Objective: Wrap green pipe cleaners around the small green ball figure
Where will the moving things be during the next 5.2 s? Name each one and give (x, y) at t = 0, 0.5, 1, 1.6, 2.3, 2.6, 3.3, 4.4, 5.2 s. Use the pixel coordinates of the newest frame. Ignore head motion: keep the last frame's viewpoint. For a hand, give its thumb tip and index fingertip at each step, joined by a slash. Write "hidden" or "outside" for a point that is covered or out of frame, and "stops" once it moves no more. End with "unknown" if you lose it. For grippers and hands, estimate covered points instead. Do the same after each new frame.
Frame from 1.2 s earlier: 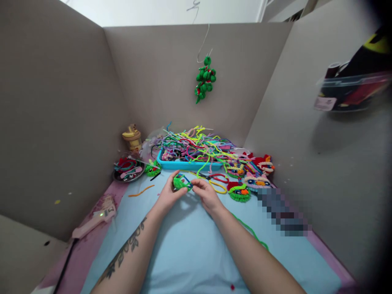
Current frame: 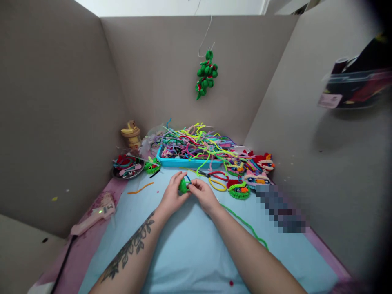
small green ball figure: (184, 185) (187, 186) (185, 183) (191, 177) (186, 179) (186, 179) (185, 180) (188, 176) (179, 176)
left hand: (189, 191)/(188, 174) (190, 197)/(192, 177) (187, 193)/(177, 167) (187, 190)/(172, 167) (177, 178)/(176, 170) (178, 178)/(177, 173) (183, 182)/(178, 172) (183, 183)/(177, 172) (178, 182)/(172, 171)
right hand: (189, 186)/(190, 188) (192, 183)/(195, 187) (195, 181)/(193, 181) (198, 179)/(200, 180) (189, 188)/(190, 184) (189, 188)/(191, 186) (194, 183)/(194, 179) (195, 182)/(195, 177) (220, 158)/(218, 155)

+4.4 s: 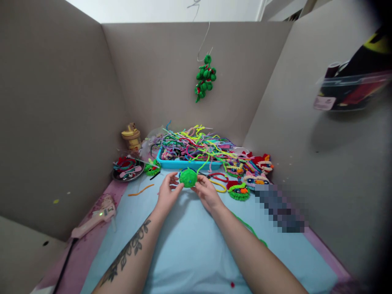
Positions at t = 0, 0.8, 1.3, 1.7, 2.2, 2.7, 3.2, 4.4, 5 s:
small green ball figure: (188, 177) (179, 178) (175, 178) (181, 181) (190, 184) stops
long green pipe cleaner: (250, 228) (250, 228) (238, 213) (230, 203) (240, 212) (208, 209) (248, 228) (231, 214) (228, 213)
left hand: (184, 184)/(178, 173) (179, 183)/(173, 173) (176, 183)/(168, 172) (179, 183)/(172, 174) (184, 184)/(180, 176) (186, 189)/(189, 185) (187, 191)/(192, 187) (188, 191)/(193, 186) (189, 192)/(196, 189)
right hand: (196, 183)/(196, 178) (219, 160)/(218, 156) (205, 195)/(207, 192) (199, 181)/(198, 183) (197, 184)/(200, 184) (196, 186)/(199, 187) (197, 187)/(197, 185) (194, 186)/(195, 190) (195, 186)/(195, 189)

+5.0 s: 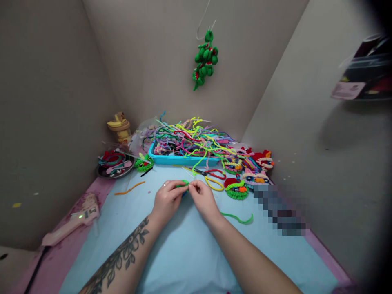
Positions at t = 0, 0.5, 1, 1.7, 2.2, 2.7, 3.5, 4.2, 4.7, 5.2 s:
long green pipe cleaner: (225, 215) (224, 213) (224, 216) (230, 223) (247, 237) (251, 238) (199, 207) (203, 218) (250, 237) (250, 236)
left hand: (182, 191)/(191, 189) (181, 189)/(186, 188) (180, 189)/(186, 189) (180, 189)/(186, 188) (183, 190)/(185, 178) (184, 189)/(185, 178) (183, 188)/(184, 178) (183, 187)/(183, 177) (183, 191)/(193, 186) (184, 189)/(187, 187)

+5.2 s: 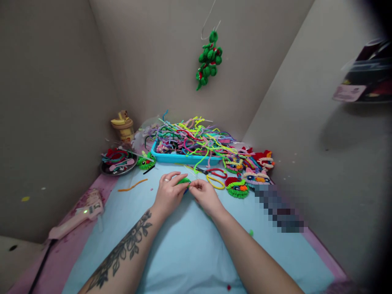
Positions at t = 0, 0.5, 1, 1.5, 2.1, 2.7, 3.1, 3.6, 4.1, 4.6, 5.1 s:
small green ball figure: (184, 182) (186, 183) (186, 183) (184, 185) (181, 175) (184, 176) (181, 174) (182, 173) stops
long green pipe cleaner: (251, 233) (253, 235) (256, 238) (236, 222) (226, 213) (224, 206) stops
left hand: (186, 187)/(190, 185) (183, 185)/(189, 183) (182, 186)/(187, 182) (181, 184)/(184, 178) (181, 179)/(173, 172) (183, 181)/(174, 172) (180, 178)/(168, 170) (179, 178)/(170, 169) (180, 180)/(173, 170) (184, 180)/(174, 169) (184, 180)/(175, 172)

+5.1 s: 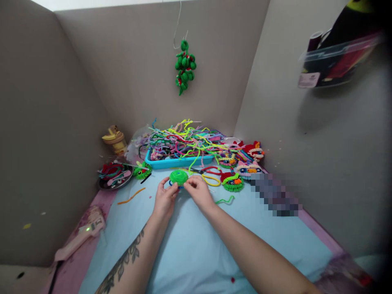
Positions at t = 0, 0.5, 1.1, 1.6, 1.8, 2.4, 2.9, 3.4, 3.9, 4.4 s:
small green ball figure: (178, 177) (178, 178) (178, 179) (161, 174) (153, 172) (145, 173) (167, 175) (175, 178) stops
long green pipe cleaner: (218, 202) (218, 202) (216, 198) (180, 182) (177, 178) (172, 182) (181, 186) (190, 181) (187, 165) (191, 163)
left hand: (178, 184)/(170, 178) (179, 184)/(171, 176) (181, 185)/(169, 175) (161, 178)/(151, 174) (153, 177)/(144, 174) (146, 178)/(138, 177) (165, 180)/(159, 176) (175, 183)/(169, 178) (174, 183)/(167, 176) (175, 183)/(164, 173)
right hand: (186, 183)/(185, 186) (184, 185)/(185, 187) (186, 185)/(186, 187) (190, 184)/(186, 182) (199, 179)/(194, 178) (192, 188)/(188, 184) (191, 181)/(192, 184) (189, 181)/(191, 181) (185, 182)/(187, 185) (188, 180)/(190, 183)

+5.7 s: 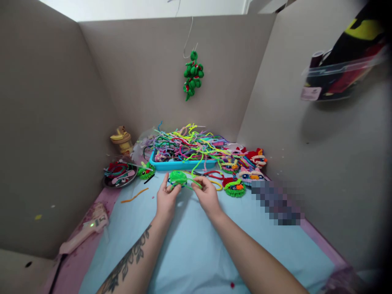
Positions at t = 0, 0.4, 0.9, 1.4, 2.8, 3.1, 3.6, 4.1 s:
long green pipe cleaner: (195, 182) (192, 178) (194, 188) (192, 180) (184, 183) (183, 185) (177, 184) (182, 185)

